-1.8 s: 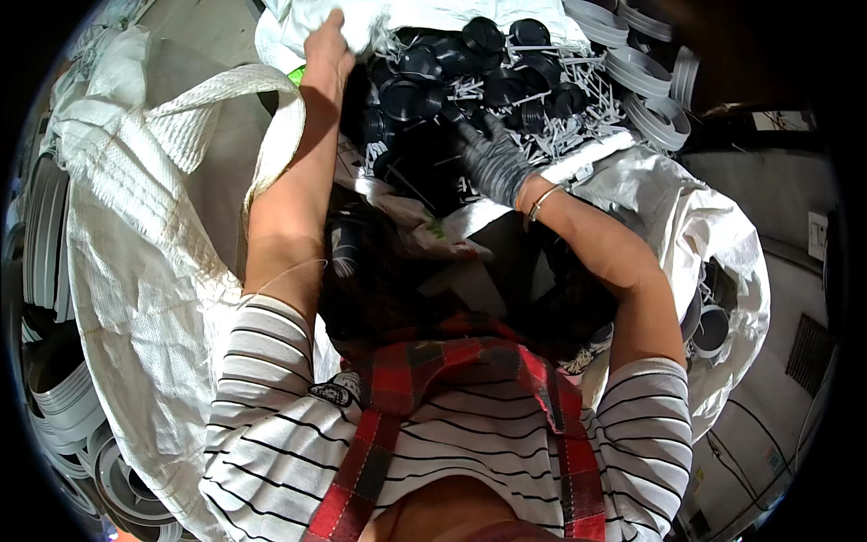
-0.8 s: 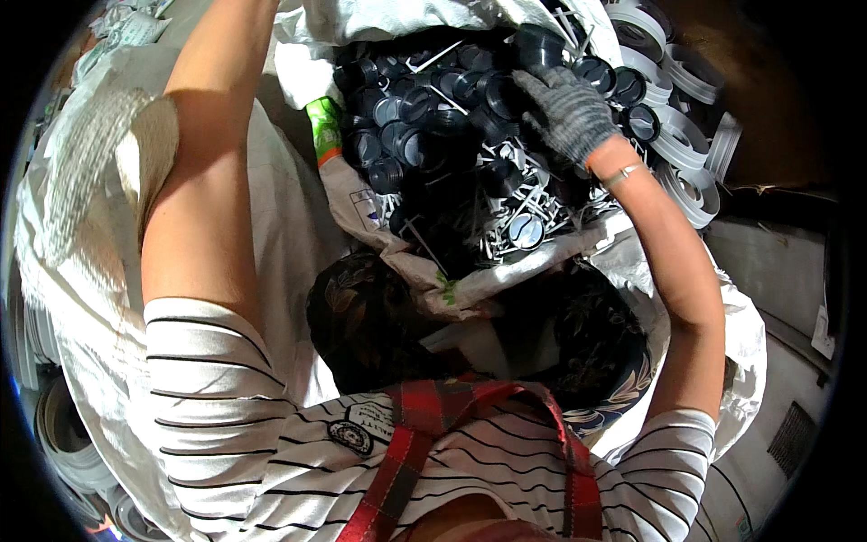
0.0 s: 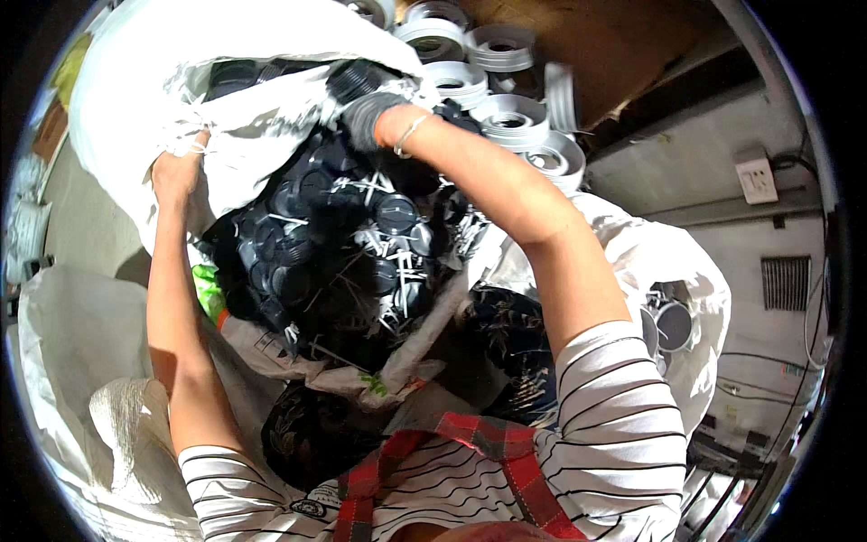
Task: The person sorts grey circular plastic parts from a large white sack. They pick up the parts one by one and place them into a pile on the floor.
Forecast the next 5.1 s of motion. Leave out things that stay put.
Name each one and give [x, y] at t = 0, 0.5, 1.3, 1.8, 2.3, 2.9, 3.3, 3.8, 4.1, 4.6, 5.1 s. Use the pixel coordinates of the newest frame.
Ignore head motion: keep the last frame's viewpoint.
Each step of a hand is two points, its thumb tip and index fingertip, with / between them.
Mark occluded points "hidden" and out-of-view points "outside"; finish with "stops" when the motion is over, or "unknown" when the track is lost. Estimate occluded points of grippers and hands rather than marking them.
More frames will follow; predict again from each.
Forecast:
large white woven sack: [224, 81] [228, 57] [227, 46] [240, 66] [237, 62] [241, 58] [251, 100] [228, 93] [219, 67] [233, 102] [215, 130]
grey plastic ring: hidden hidden [313, 121] [314, 181] stops
grey plastic ring: hidden hidden [387, 221] [397, 252] stops
grey plastic ring: [454, 84] [454, 84] [454, 84] [454, 84] [464, 97] [486, 422] stops
grey plastic ring: [435, 16] [435, 16] [435, 16] [435, 16] [435, 16] [435, 16] [440, 27] [472, 71] [402, 99] [412, 239] [412, 239]
grey plastic ring: hidden hidden hidden hidden [535, 89] [535, 89] [535, 89] [535, 89] [535, 89] [535, 89] [476, 136]
left hand: [211, 132]/[187, 146] [210, 131]/[182, 153] [206, 137]/[179, 154] [202, 147]/[181, 163] [207, 141]/[184, 157] [203, 147]/[180, 162] [192, 156]/[173, 177] [205, 145]/[182, 163] [202, 144]/[180, 159] [205, 139]/[181, 158] [210, 138]/[185, 161]
right hand: [363, 140]/[366, 127] [551, 99]/[586, 91] [374, 170]/[369, 125] [452, 56]/[466, 18] [491, 114]/[496, 94] [468, 28]/[471, 28] [439, 58]/[451, 31] [478, 110]/[462, 94] [408, 149]/[407, 119] [538, 120]/[535, 117] [524, 119]/[525, 116]

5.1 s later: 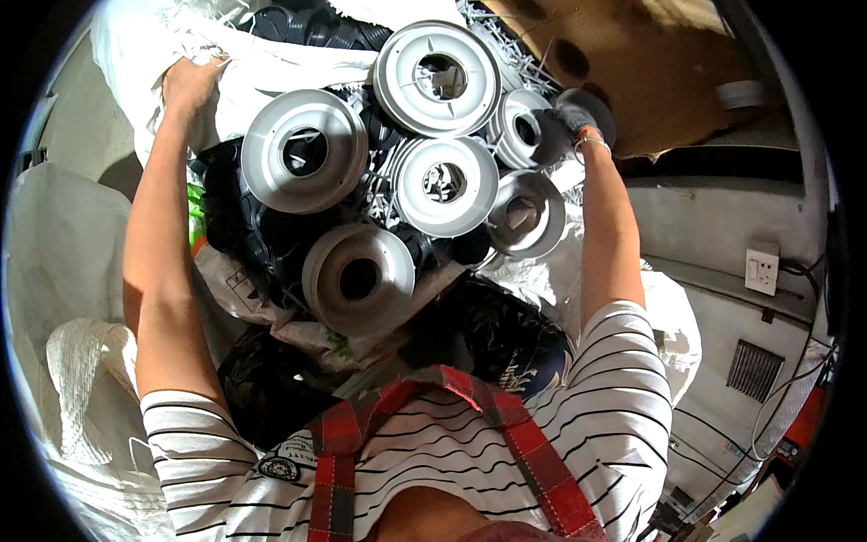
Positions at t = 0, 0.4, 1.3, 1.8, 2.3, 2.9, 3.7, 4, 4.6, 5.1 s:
large white woven sack: [237, 47] [235, 53] [114, 213] stops
grey plastic ring: [303, 152] [303, 152] [259, 179] [287, 185] stops
grey plastic ring: [358, 279] [358, 279] [358, 279] [395, 251] [257, 305] [277, 321] [279, 320] [280, 320] [326, 329] [337, 340]
grey plastic ring: [524, 214] [524, 214] [506, 180] [564, 194] [396, 284] [396, 284] [385, 242] [402, 191] [436, 309] [436, 309]
grey plastic ring: [526, 130] [512, 320] [512, 320] [512, 320] [512, 320] hidden hidden hidden hidden hidden
grey plastic ring: [585, 119] [558, 125] [580, 295] [580, 295] [580, 295] [580, 295] hidden hidden hidden hidden
black plastic cap: hidden hidden hidden hidden hidden hidden hidden [369, 182] [336, 289] [345, 332]
left hand: [228, 55]/[196, 75] [222, 58]/[190, 77] [296, 204]/[253, 191] [373, 284]/[366, 247] [286, 319]/[271, 282] [286, 310]/[284, 289] [286, 306]/[284, 290] [289, 305]/[283, 287] [298, 334]/[305, 303] [305, 340]/[316, 310]
right hand: [556, 119]/[557, 116] [535, 126]/[532, 116] [517, 214]/[520, 207] [541, 276]/[553, 245] [446, 256]/[472, 222] [472, 225]/[471, 210] [386, 242]/[386, 232] [390, 177]/[394, 169] [344, 277]/[354, 258] [353, 343]/[328, 303]

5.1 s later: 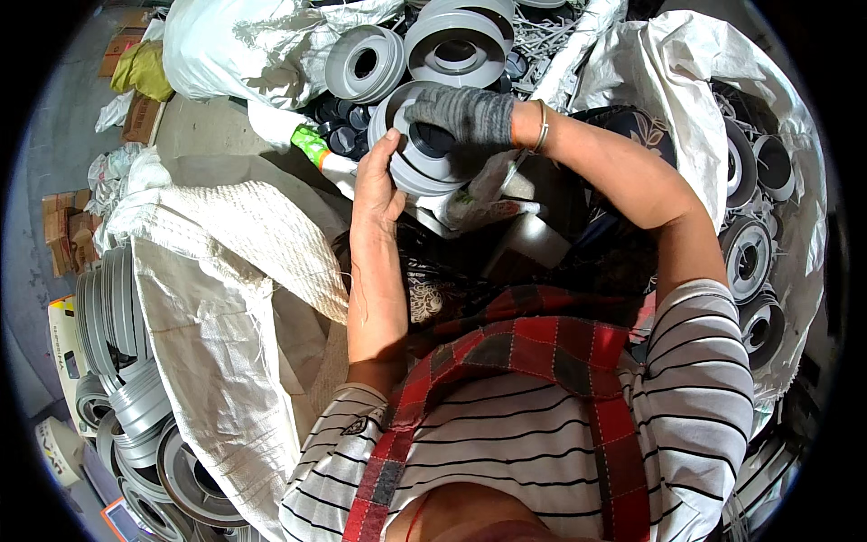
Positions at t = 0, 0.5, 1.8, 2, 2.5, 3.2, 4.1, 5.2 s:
grey plastic ring: [424, 137] [425, 117] [417, 118] [433, 122] [433, 147] [424, 124] [429, 125] [398, 130]
black plastic cap: [433, 135] [450, 123] [435, 111] [443, 117] [434, 141] [447, 121] [449, 122] hidden
left hand: [390, 131]/[404, 124] [411, 142]/[422, 126] [424, 155]/[420, 131] [395, 147]/[415, 137] [374, 134]/[405, 131] [398, 141]/[417, 124] [412, 149]/[423, 130] [426, 155]/[392, 126]
right hand: [446, 148]/[407, 110] [440, 133]/[428, 98] [441, 120]/[422, 101] [447, 133]/[428, 87] [453, 160]/[422, 143] [439, 139]/[432, 105] [444, 133]/[430, 98] [458, 143]/[451, 137]

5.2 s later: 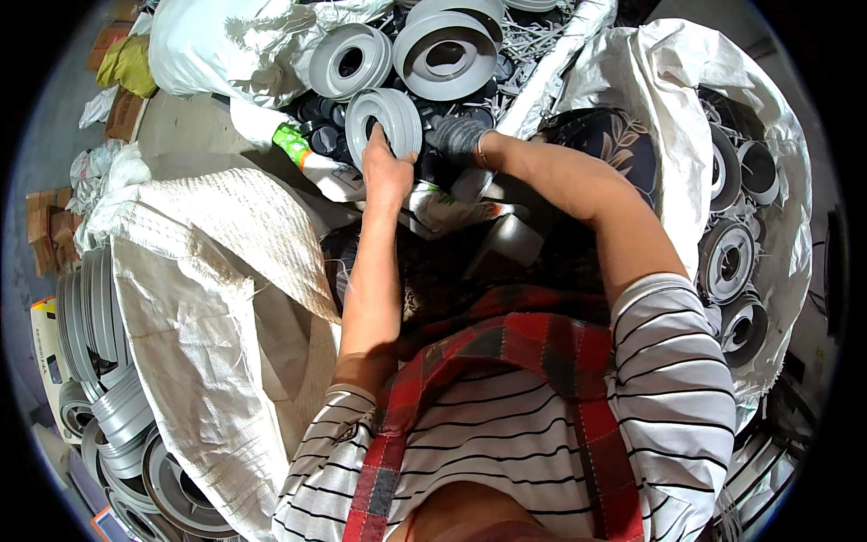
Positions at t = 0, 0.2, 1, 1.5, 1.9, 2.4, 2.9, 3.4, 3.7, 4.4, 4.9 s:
grey plastic ring: [383, 129] [385, 130] [385, 132] [390, 134] [390, 145] [360, 131] stops
grey plastic ring: [444, 56] [444, 56] [444, 56] [444, 56] [444, 56] [401, 88] [327, 106] [386, 103] [397, 111] [390, 94] [383, 95]
black plastic cap: hidden hidden hidden hidden hidden hidden [446, 115] [396, 99] [404, 111] [433, 101] [427, 97]
left hand: [411, 155]/[377, 125] [414, 159]/[383, 128] [396, 129]/[392, 134] [392, 131]/[384, 129] [366, 124]/[371, 122] [364, 103]/[368, 94] [317, 114]/[314, 110] [361, 118]/[367, 102] [369, 118]/[379, 107] [428, 144]/[385, 105] [414, 153]/[393, 114]
right hand: [442, 144]/[435, 137] [447, 124]/[447, 120] [744, 427]/[748, 433] [764, 398]/[766, 394] [573, 72]/[574, 41] [439, 64]/[454, 53] [454, 118]/[456, 112] [396, 92]/[397, 71] [418, 125]/[387, 86] [410, 108]/[392, 95] [405, 84]/[388, 82]

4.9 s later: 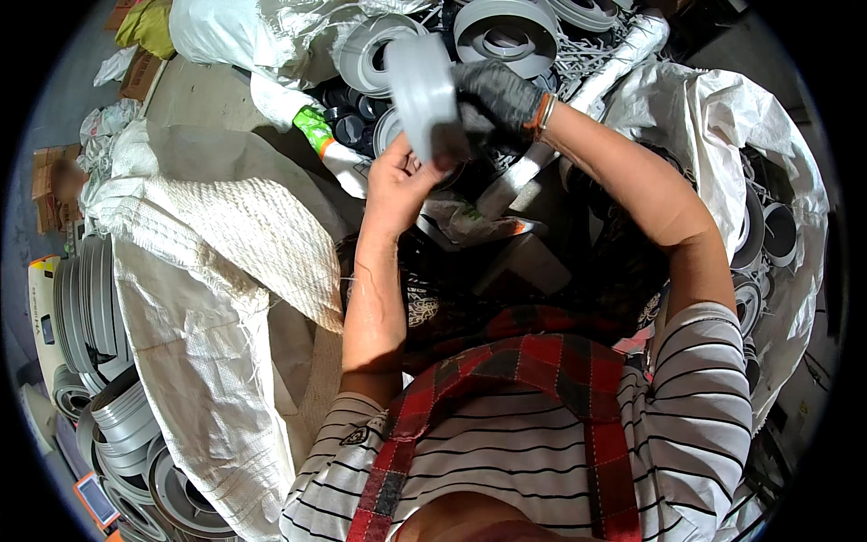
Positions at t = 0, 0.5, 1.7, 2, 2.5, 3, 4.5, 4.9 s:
grey plastic ring: [377, 53] [381, 54] [329, 128] [379, 110] [416, 129] [415, 100] [386, 154] [398, 137]
grey plastic ring: [425, 102] [395, 126] [438, 144] stops
black plastic cap: hidden hidden hidden [400, 97] [427, 131] [461, 107] [385, 155] [398, 139]
left hand: [451, 169]/[431, 121] [429, 163]/[397, 123] [335, 125]/[343, 117] [363, 125]/[372, 107] [383, 133]/[396, 115] [435, 171]/[418, 125] [425, 154]/[395, 138] [432, 139]/[410, 124]
right hand: [448, 91]/[430, 85] [425, 66]/[416, 51] [475, 109]/[471, 95] [419, 109]/[418, 87] [444, 145]/[406, 98] [449, 120]/[425, 90] [433, 55]/[430, 43] [449, 53]/[447, 36]

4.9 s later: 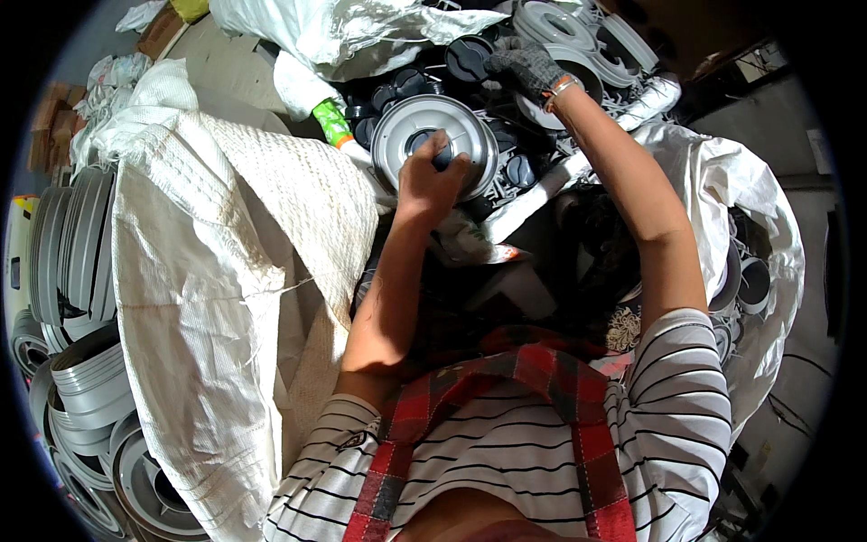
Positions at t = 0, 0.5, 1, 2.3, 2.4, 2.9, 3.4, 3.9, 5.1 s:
grey plastic ring: [428, 146] [417, 157] stops
grey plastic ring: [561, 87] [561, 87] [561, 87] [561, 87] [561, 87] [561, 87] [537, 52] [487, 77] [484, 62]
black plastic cap: [429, 148] hidden hidden [418, 162] [418, 162] hidden hidden hidden hidden
black plastic cap: [469, 58] [498, 98] [589, 191] hidden hidden hidden hidden hidden hidden
black plastic cap: hidden hidden [468, 152] [508, 183] [525, 179] [551, 61] [561, 39] [560, 57] [526, 38]
left hand: [459, 156]/[438, 137] [425, 129]/[422, 129] [451, 126]/[458, 111] [500, 158]/[497, 142] [502, 167]/[505, 158] [432, 107]/[443, 106] [497, 100]/[446, 43] [475, 72]/[477, 70] [507, 109]/[479, 56]
right hand: [487, 79]/[488, 63] [524, 116]/[524, 79] [612, 210]/[617, 178] [693, 306]/[726, 268] [535, 232]/[529, 180] [546, 77]/[541, 64] [580, 32]/[561, 25] [548, 57]/[557, 32] [512, 94]/[509, 73]

